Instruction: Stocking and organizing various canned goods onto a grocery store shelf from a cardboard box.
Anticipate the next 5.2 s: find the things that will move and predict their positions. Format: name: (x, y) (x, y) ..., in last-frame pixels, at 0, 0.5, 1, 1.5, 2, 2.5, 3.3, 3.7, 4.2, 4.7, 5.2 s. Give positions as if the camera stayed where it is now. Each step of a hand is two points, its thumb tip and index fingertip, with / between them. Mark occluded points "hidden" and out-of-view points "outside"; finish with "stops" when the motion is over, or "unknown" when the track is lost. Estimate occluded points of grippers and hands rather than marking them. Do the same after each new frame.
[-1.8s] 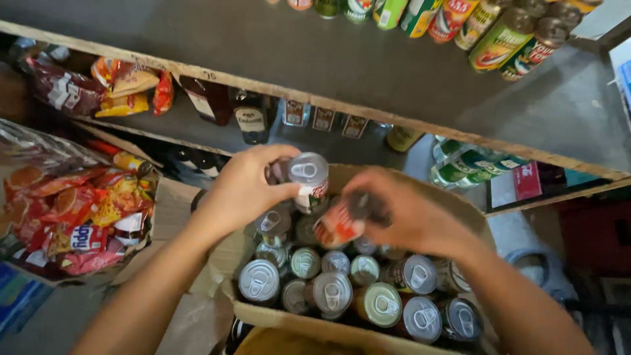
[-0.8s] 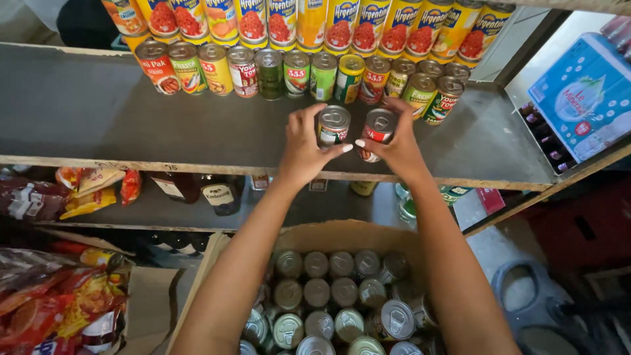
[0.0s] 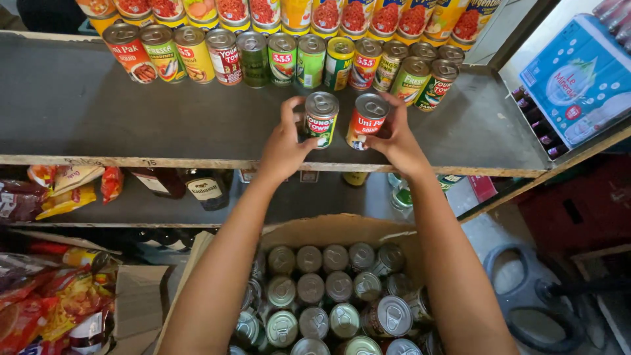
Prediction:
green Young's Town can: (320, 119) (319, 117) (320, 120) (319, 121) (317, 122) (316, 122) (351, 79) (354, 82) (359, 73) stops
red Uni Pak can: (367, 121) (367, 117) (379, 97) (382, 89) (385, 86) (383, 83) (386, 78) (386, 81) (390, 76) (390, 77) (384, 78)
left hand: (319, 143)/(300, 101) (330, 140)/(302, 111) (331, 142)/(304, 111) (330, 142)/(304, 112) (332, 143)/(304, 111) (328, 143)/(304, 119) (362, 102)/(341, 77) (370, 102)/(338, 68) (389, 96)/(402, 68) (387, 89)/(395, 68) (381, 85)/(374, 56)
right hand: (362, 142)/(380, 94) (362, 136)/(381, 110) (373, 114)/(396, 92) (374, 108)/(391, 113) (379, 104)/(387, 118) (378, 105)/(387, 118) (376, 109)/(386, 112) (384, 109)/(395, 103) (387, 110)/(398, 100) (386, 111)/(395, 103) (384, 107)/(393, 100)

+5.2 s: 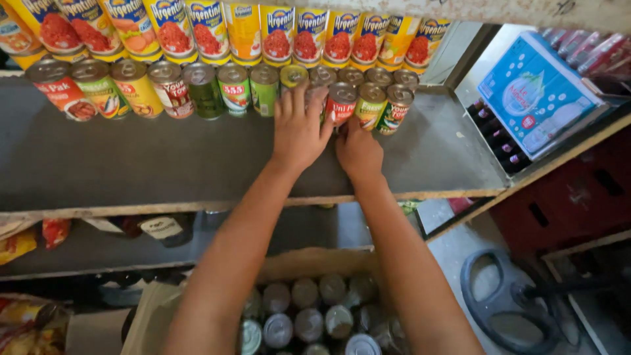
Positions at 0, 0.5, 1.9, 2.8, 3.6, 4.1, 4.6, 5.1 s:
dark Young's Town can: hidden hidden (270, 128) (269, 139) (283, 118) (281, 114) (286, 105) (286, 101)
left hand: (332, 114)/(321, 85) (324, 279)/(325, 257) (275, 164)/(250, 139) (268, 167)/(245, 154) (281, 143)/(263, 125) (279, 139)/(258, 128) (278, 138)/(266, 131) (274, 138)/(269, 118)
right hand: (342, 133)/(350, 126) (378, 172)/(385, 172) (274, 156)/(273, 136) (275, 162)/(274, 141) (285, 136)/(291, 124) (283, 137)/(288, 136) (282, 135)/(286, 131) (283, 132)/(290, 124)

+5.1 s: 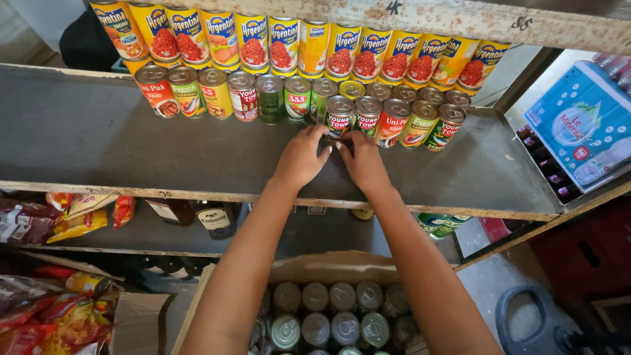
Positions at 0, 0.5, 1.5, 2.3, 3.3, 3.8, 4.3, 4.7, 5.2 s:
dark Young's Town can: hidden hidden (236, 334) (303, 168) (312, 154) (310, 143) (311, 125) stops
left hand: (329, 150)/(327, 131) (330, 148)/(328, 127) outside/(222, 314) (315, 177)/(279, 146) (312, 180)/(296, 154) (312, 165)/(294, 149) (310, 148)/(297, 131) (311, 148)/(292, 115) (304, 142)/(292, 125)
right hand: (338, 145)/(344, 138) (340, 143)/(346, 135) (259, 349)/(241, 307) (318, 167)/(320, 120) (318, 172)/(320, 147) (320, 160)/(328, 151) (313, 156)/(322, 151) (320, 159)/(322, 144) (319, 161)/(320, 141)

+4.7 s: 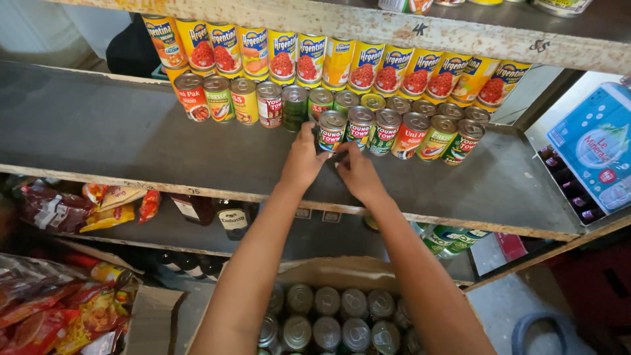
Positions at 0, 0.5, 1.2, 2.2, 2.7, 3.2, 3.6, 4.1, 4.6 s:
red Uni Pak can: outside outside outside outside (308, 327) (299, 163) (294, 157) (302, 133) (303, 132)
left hand: (331, 153)/(314, 123) (324, 148)/(314, 132) (326, 149)/(318, 126) outside/(268, 347) outside/(307, 312) (300, 182)/(288, 155) (299, 176)/(285, 157) (305, 151)/(295, 132) (302, 148)/(286, 139)
right hand: (338, 164)/(341, 150) (338, 166)/(339, 148) (338, 166)/(340, 142) outside/(305, 329) (328, 350)/(297, 308) (329, 170)/(328, 154) (317, 172)/(313, 165) (316, 175)/(315, 146) (315, 178)/(310, 148)

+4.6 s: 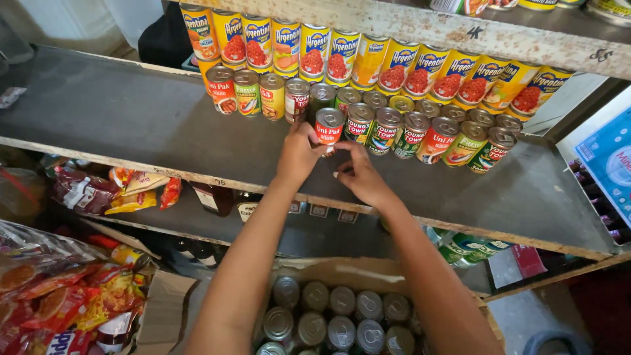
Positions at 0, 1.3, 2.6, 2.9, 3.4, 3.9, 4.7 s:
white Young's Town can: outside outside (285, 276) (313, 181) (305, 161) (300, 139) (298, 129)
left hand: (326, 146)/(311, 136) (321, 138)/(319, 127) (261, 317)/(275, 263) (313, 212)/(303, 176) (304, 185)/(296, 161) (301, 161)/(288, 139) (294, 149)/(285, 140)
right hand: (337, 177)/(335, 146) (337, 174)/(340, 138) (309, 274)/(293, 237) (327, 184)/(315, 151) (318, 164)/(319, 146) (312, 161)/(315, 149) (309, 176)/(308, 148)

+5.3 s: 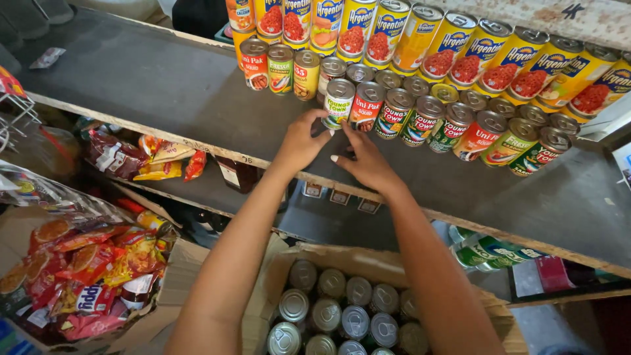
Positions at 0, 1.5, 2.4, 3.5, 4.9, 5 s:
white Young's Town can: hidden outside (323, 150) (309, 107) (313, 98) (314, 97)
left hand: (330, 132)/(326, 113) outside/(476, 344) (321, 169)/(319, 136) (311, 122)/(301, 98) (316, 118)/(319, 108) (317, 118)/(321, 103)
right hand: (334, 160)/(343, 119) outside/(493, 348) (356, 170)/(355, 147) (324, 155)/(325, 121) (324, 157)/(331, 121) (324, 157)/(331, 120)

